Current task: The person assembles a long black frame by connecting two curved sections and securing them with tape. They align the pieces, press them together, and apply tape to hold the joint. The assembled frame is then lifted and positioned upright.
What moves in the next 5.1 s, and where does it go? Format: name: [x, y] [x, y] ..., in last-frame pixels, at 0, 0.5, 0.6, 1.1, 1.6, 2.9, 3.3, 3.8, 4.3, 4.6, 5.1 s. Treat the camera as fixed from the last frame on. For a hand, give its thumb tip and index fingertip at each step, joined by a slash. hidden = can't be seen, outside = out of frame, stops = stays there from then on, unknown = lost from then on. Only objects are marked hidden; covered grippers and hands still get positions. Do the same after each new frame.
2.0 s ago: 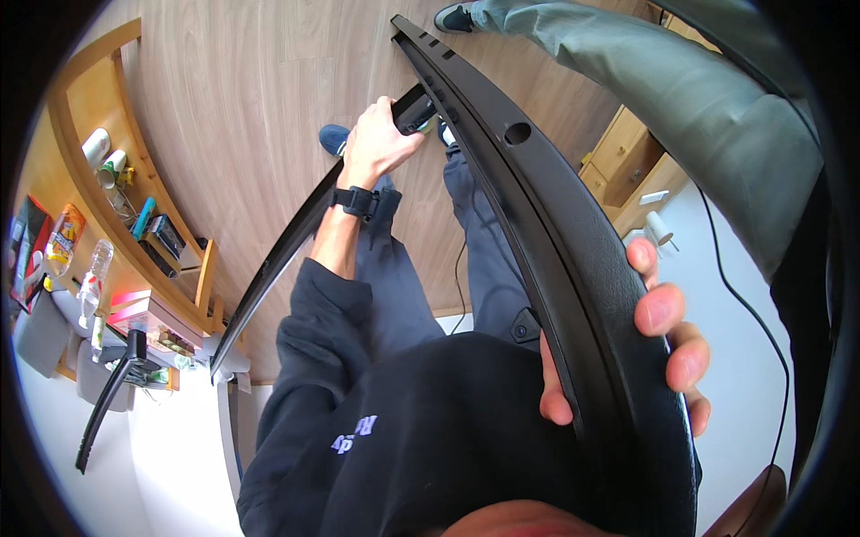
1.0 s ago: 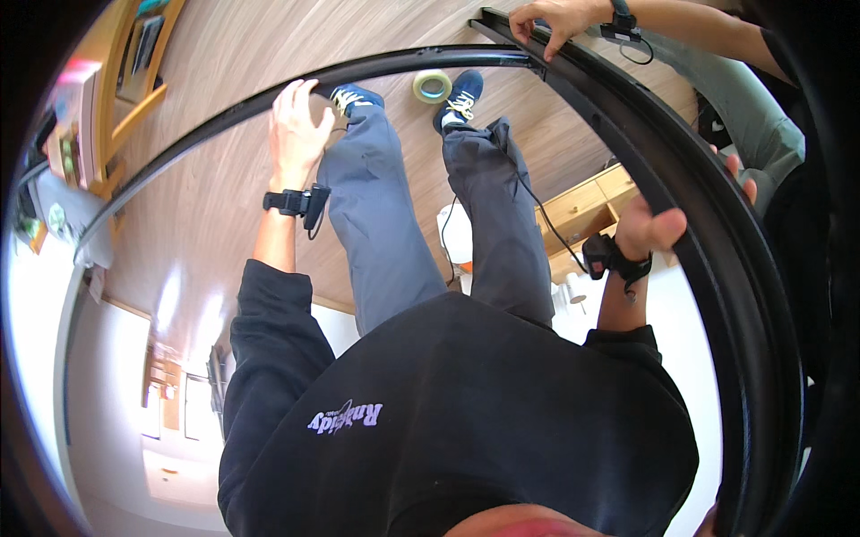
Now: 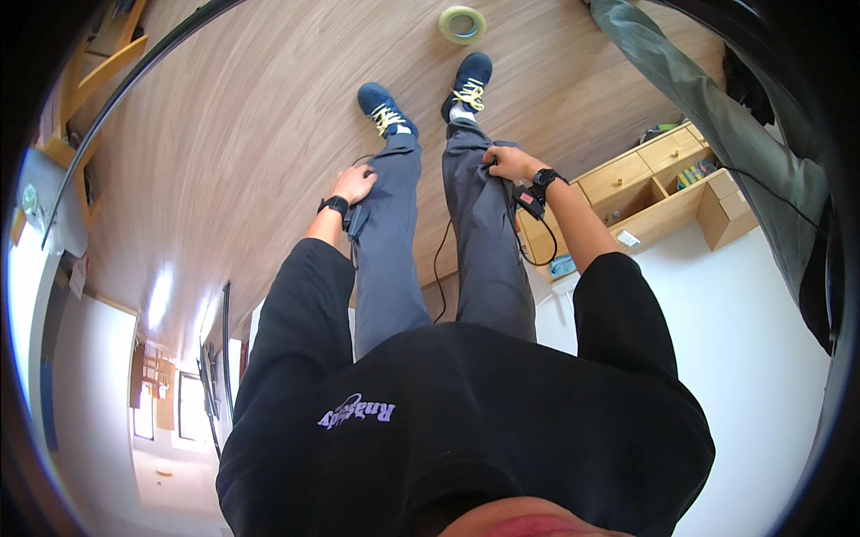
left hand: [374, 175]/[370, 171] [314, 249]/[305, 254] [311, 263]/[303, 269] [321, 120]/[320, 116] [198, 359]/[195, 348] [154, 407]/[152, 399] [175, 398]/[173, 392] [119, 379]/[118, 374] [49, 342]/[48, 336] unknown
right hand: [489, 167]/[485, 157] [547, 213]/[551, 219] [550, 232]/[553, 239] [581, 106]/[575, 95] [710, 194]/[699, 179] [30, 329]/[34, 323] [59, 354]/[62, 350] [50, 354]/[51, 348] unknown

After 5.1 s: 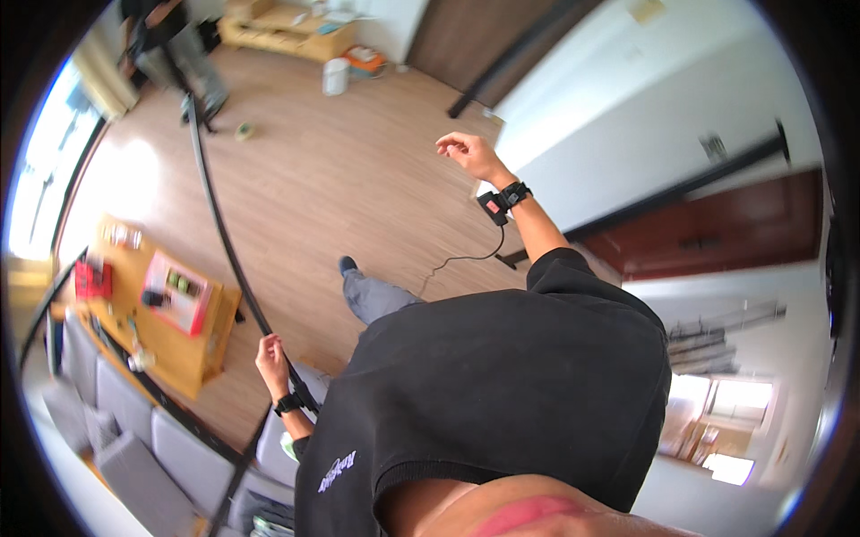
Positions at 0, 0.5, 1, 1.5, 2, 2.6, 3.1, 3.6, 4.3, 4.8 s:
black metal upright post: [517, 48] [517, 48] [517, 48] [517, 48] [517, 48] outside outside outside [255, 1] [235, 36]
left hand: [277, 339]/[278, 335] [231, 261]/[234, 258] [267, 233]/[268, 230] [258, 178]/[258, 178] [286, 108]/[285, 108] [283, 65]/[281, 67] [299, 82]/[296, 84] [302, 71]/[299, 73] [291, 120]/[286, 123] [279, 65]/[270, 64]
right hand: [447, 148]/[439, 145] [500, 136]/[495, 131] [453, 92]/[450, 85] [448, 37]/[454, 31] outside outside outside outside [265, 16]/[246, 4] [253, 47]/[226, 37]

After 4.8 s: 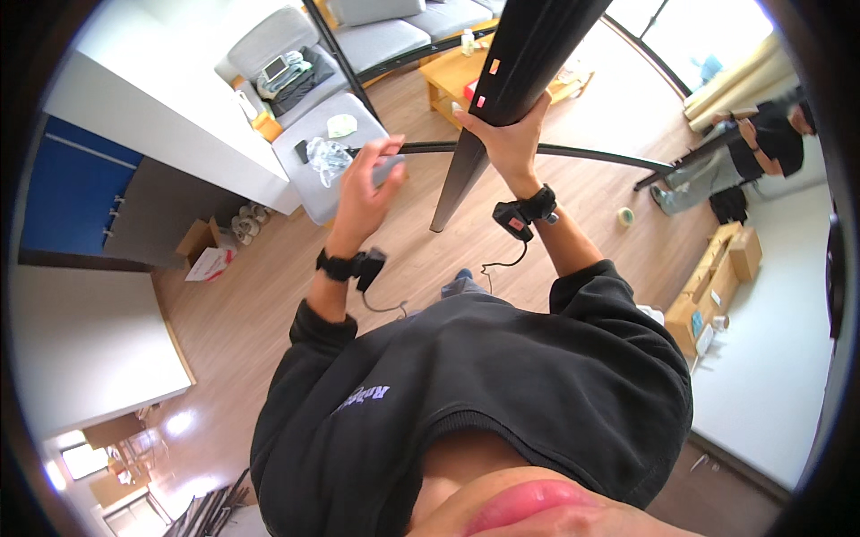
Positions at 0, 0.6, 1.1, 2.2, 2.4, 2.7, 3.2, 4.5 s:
black metal upright post: [511, 87] [340, 78] [295, 72] [245, 64] [266, 109] [275, 129] [389, 133] [361, 211]
left hand: [402, 168]/[398, 143] [355, 72]/[329, 44] [262, 79]/[297, 37] [161, 43]/[186, 20] [133, 56]/[163, 26] [131, 95]/[155, 62] [138, 135]/[165, 108] [195, 264]/[209, 230]
right hand: [457, 113]/[522, 80] [354, 114]/[358, 79] [337, 154]/[352, 105] [538, 223]/[507, 244] [554, 195]/[520, 176] [556, 165]/[541, 158] [534, 151]/[521, 144] [532, 158]/[522, 156]

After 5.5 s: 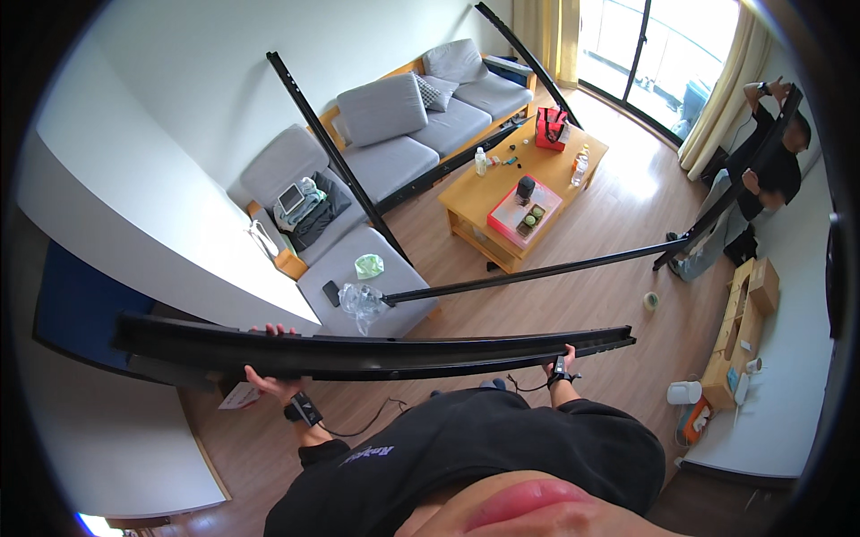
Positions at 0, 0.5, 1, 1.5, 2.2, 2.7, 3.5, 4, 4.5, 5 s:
black metal upright post: [403, 357] [455, 349] [408, 293] [415, 322] [599, 325] [623, 224] [372, 237] [380, 256] [396, 245] [372, 223]
left hand: [244, 368]/[256, 327] [315, 322]/[331, 287] [326, 301]/[352, 245] [294, 310]/[317, 267] [385, 361]/[392, 363] [403, 314]/[403, 311] [414, 271]/[364, 184] [378, 248]/[370, 192] [342, 171]/[330, 158] [321, 149]/[313, 154]
right hand: [568, 343]/[559, 341] [594, 375]/[585, 375] [602, 372]/[592, 369] [617, 363]/[608, 354] [684, 322]/[681, 283] [569, 248]/[616, 209] [429, 296]/[426, 267] [391, 297]/[392, 273] [346, 352]/[296, 357] [369, 474]/[321, 506]

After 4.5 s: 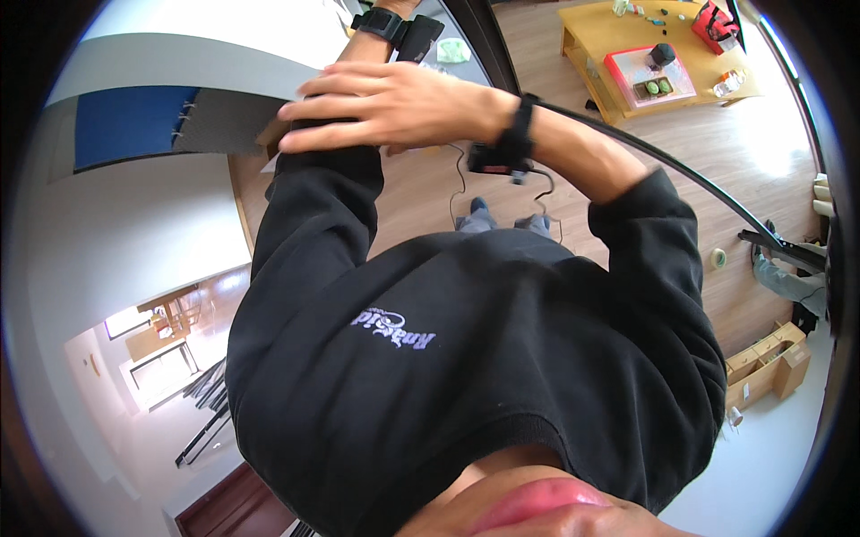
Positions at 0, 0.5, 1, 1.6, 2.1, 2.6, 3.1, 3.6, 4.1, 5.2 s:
long thin black crossbar: [638, 144] [638, 144] [638, 144] [638, 144] [638, 144] [649, 158] [537, 141] [632, 187] [633, 202] [634, 194]
black metal upright post: [477, 30] [457, 2] [493, 19] [369, 51] [345, 79] [356, 108] [338, 139] [299, 163] [315, 158] [405, 135]
left hand: outside outside outside [358, 53]/[369, 24] [304, 79]/[308, 60] [286, 87]/[276, 71] [254, 120]/[264, 98] [230, 170]/[243, 146] [252, 145]/[253, 139] [404, 151]/[360, 105]
right hand: [376, 133]/[302, 135] [338, 292]/[258, 335] [321, 252]/[271, 247] [590, 138]/[581, 119] [550, 113]/[553, 101] [527, 120]/[530, 105] [534, 128]/[529, 118] [537, 169]/[533, 156] [552, 189]/[544, 174] [549, 185]/[546, 173]

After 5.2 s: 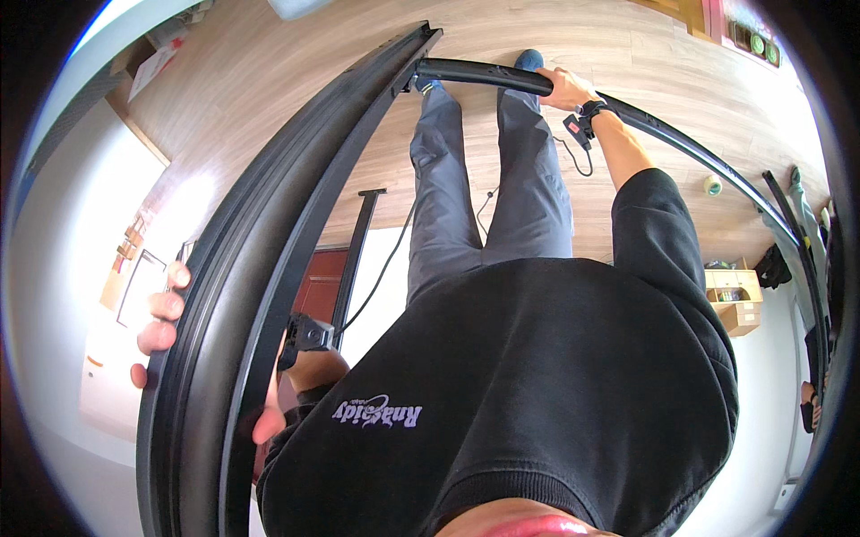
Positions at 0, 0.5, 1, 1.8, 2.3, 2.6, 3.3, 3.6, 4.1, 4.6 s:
long thin black crossbar: [658, 129] [655, 134] [657, 131] [654, 125] [657, 126] [654, 125] [657, 125] [659, 129] [655, 112] [657, 115]
black metal upright post: [235, 289] [222, 282] [198, 262] [208, 261] [240, 278] [224, 290] [197, 264] [196, 264] [215, 309] [144, 275]
left hand: [279, 448]/[130, 386] [251, 469]/[114, 390] [209, 460]/[96, 366] [224, 486]/[90, 380] [257, 508]/[126, 422] [229, 505]/[127, 399] [197, 496]/[91, 391] [217, 496]/[82, 415] [260, 510]/[123, 455] [154, 449]/[63, 353]
right hand: [542, 98]/[537, 71] [540, 103]/[536, 73] [547, 96]/[541, 71] [545, 89]/[538, 64] [543, 87]/[536, 62] [544, 85]/[536, 61] [540, 84]/[532, 58] [541, 87]/[532, 61] [545, 68]/[540, 50] [546, 69]/[534, 43]

